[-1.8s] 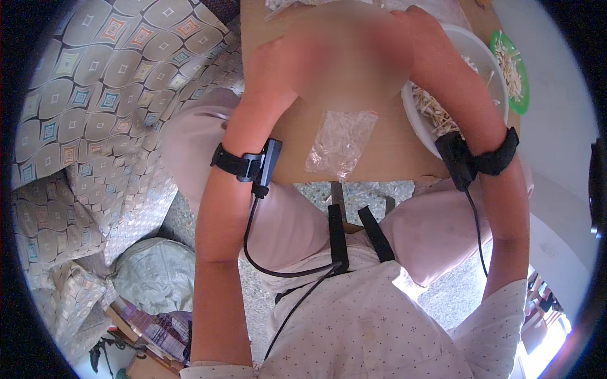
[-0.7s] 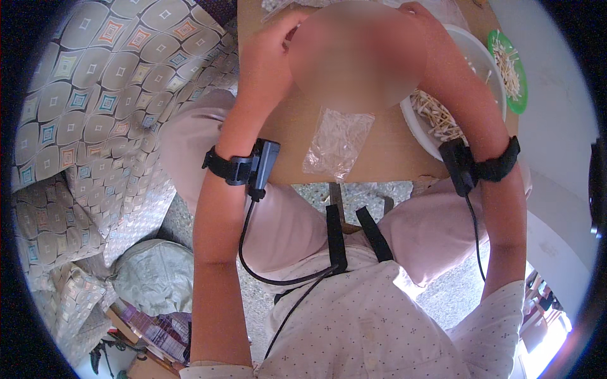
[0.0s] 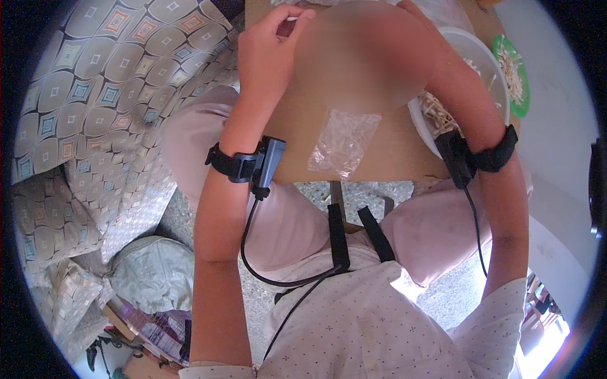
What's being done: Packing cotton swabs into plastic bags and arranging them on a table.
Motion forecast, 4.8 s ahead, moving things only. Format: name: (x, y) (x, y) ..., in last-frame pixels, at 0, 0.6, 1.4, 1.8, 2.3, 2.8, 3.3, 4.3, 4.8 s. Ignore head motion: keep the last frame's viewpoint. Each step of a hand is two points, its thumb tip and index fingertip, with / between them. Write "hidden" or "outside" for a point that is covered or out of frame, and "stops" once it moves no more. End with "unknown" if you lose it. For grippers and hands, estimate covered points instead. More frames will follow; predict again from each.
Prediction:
left hand: (307, 19)/(303, 21) (340, 40)/(334, 35) (342, 34)/(341, 33) (334, 31)/(332, 24) (344, 40)/(337, 33) (335, 41)/(330, 30) stops
right hand: (376, 62)/(369, 45) (377, 49)/(388, 47) (379, 50)/(391, 49) (379, 52)/(388, 52) (375, 54)/(379, 49) (386, 40)/(391, 36) (382, 46)/(389, 43) (379, 48)/(384, 43) (386, 30)/(396, 31)

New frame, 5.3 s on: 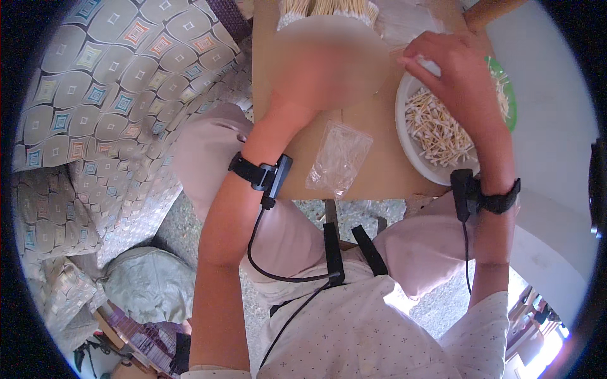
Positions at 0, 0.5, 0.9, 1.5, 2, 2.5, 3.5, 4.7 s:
small bunch of loose cotton swabs: hidden (354, 89) (368, 86) (434, 61) hidden hidden hidden hidden
wooden cotton swab: hidden hidden hidden hidden (330, 86) (327, 85) (329, 104) (332, 106)
left hand: (350, 89)/(344, 64) (357, 100)/(355, 68) (360, 99)/(361, 84) (419, 73)/(413, 59) (333, 69)/(321, 63) (326, 82)/(321, 73) (331, 100)/(328, 82) (332, 87)/(328, 83)
right hand: (407, 61)/(414, 55) (422, 103)/(422, 82) (414, 145)/(428, 92) (425, 124)/(456, 73) (403, 146)/(429, 94) (404, 147)/(431, 94) (407, 109)/(430, 77) (402, 107)/(423, 80)

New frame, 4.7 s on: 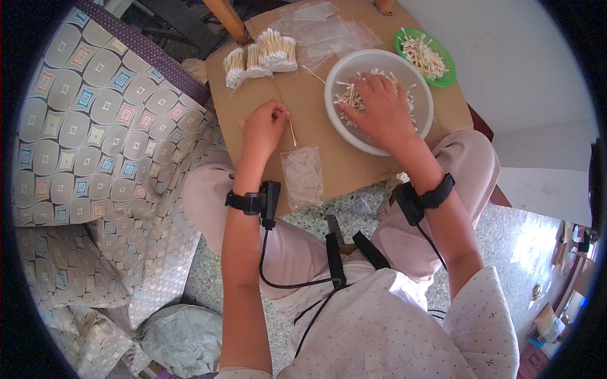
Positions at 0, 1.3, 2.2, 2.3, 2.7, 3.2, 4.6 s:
wooden cotton swab: (292, 131) (313, 101) (312, 104) (313, 108) (313, 96) (317, 113) hidden
left hand: (286, 115)/(283, 113) (309, 112)/(307, 105) (306, 104)/(307, 105) (310, 107)/(311, 107) (305, 104)/(309, 99) (304, 102)/(308, 98) (293, 69)/(292, 65)
right hand: (346, 108)/(356, 78) (327, 99)/(326, 89) (326, 108)/(327, 101) (323, 117)/(324, 111) (327, 105)/(329, 97) (324, 117)/(320, 104) (368, 73)/(354, 64)

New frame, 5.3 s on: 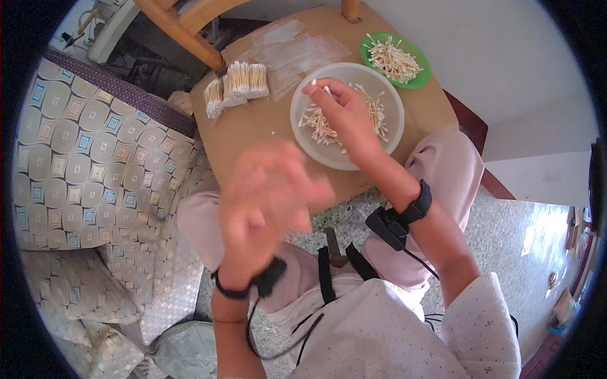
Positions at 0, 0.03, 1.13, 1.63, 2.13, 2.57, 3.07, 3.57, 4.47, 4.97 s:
left hand: (286, 214)/(291, 181) (295, 281)/(314, 241) outside (347, 257)/(356, 257) (342, 242)/(368, 232) (253, 145)/(233, 113) (246, 165)/(241, 140) (194, 207)/(171, 183) (338, 252)/(343, 243) (332, 229)/(331, 223)
right hand: (299, 95)/(295, 98) (302, 92)/(299, 95) (313, 86)/(307, 87) (323, 84)/(314, 91) (331, 81)/(322, 95) (337, 79)/(329, 96) (359, 68)/(345, 87) (357, 70)/(343, 87) (385, 52)/(377, 65) (452, 79)/(436, 75)

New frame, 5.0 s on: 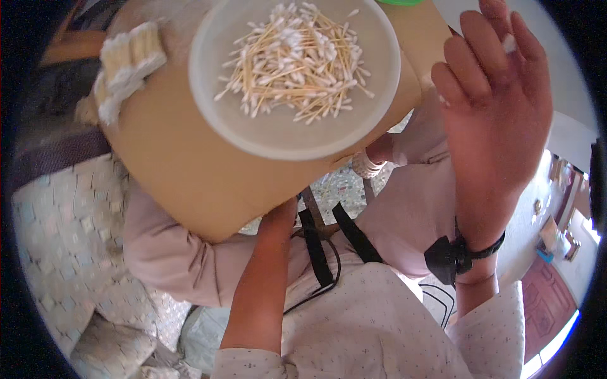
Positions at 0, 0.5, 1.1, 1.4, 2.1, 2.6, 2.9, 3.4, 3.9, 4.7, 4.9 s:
small clear plastic bag: hidden hidden hidden (331, 236) (148, 178) stops
wooden cotton swab: hidden hidden hidden hidden hidden hidden (302, 31) (243, 74) (204, 82) (192, 96) (205, 83)
left hand: (302, 175)/(299, 169) (294, 209)/(291, 201) (315, 184)/(310, 180) (293, 250)/(294, 239) (150, 144)/(139, 115) (166, 88)/(170, 76) (179, 88)/(187, 73) (246, 105)/(236, 86) (203, 98)/(195, 93) (182, 114)/(189, 93) (185, 111)/(195, 93)
right hand: (502, 10)/outside outside outside outside/(293, 23) (278, 47)/(243, 57) (280, 69)/(276, 44) (295, 41)/(290, 32) (238, 79)/(227, 74) (223, 99)/(226, 92) (216, 88)/(219, 80) (220, 79)/(219, 71)

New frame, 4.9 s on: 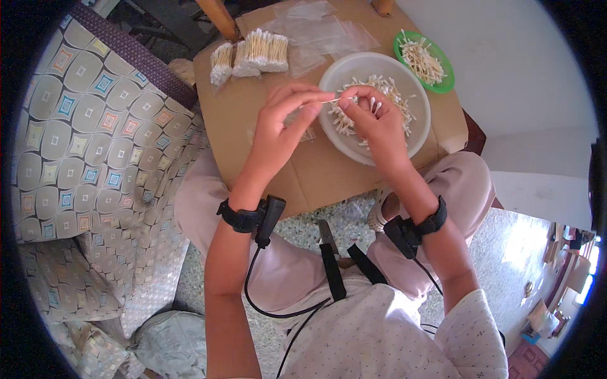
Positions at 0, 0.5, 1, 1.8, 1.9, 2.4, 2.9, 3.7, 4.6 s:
wooden cotton swab: (334, 100) (353, 112) (361, 139) hidden hidden hidden hidden hidden hidden
wooden cotton swab: hidden hidden hidden hidden (359, 102) (353, 103) (351, 100) (332, 99) (327, 98)
left hand: (320, 108)/(325, 103) (334, 121)/(334, 117) (356, 150)/(352, 137) (323, 105)/(324, 92) (323, 107)/(326, 91) (341, 119)/(339, 103) (334, 114)/(329, 109) (309, 97)/(309, 92) (303, 94)/(301, 90)
right hand: (343, 103)/(340, 99) (381, 86)/(372, 109) (376, 88)/(371, 103) (361, 107)/(367, 96) (363, 106)/(366, 99) (358, 105)/(363, 100) (354, 102)/(355, 99) (346, 111)/(346, 102) (352, 113)/(352, 109)

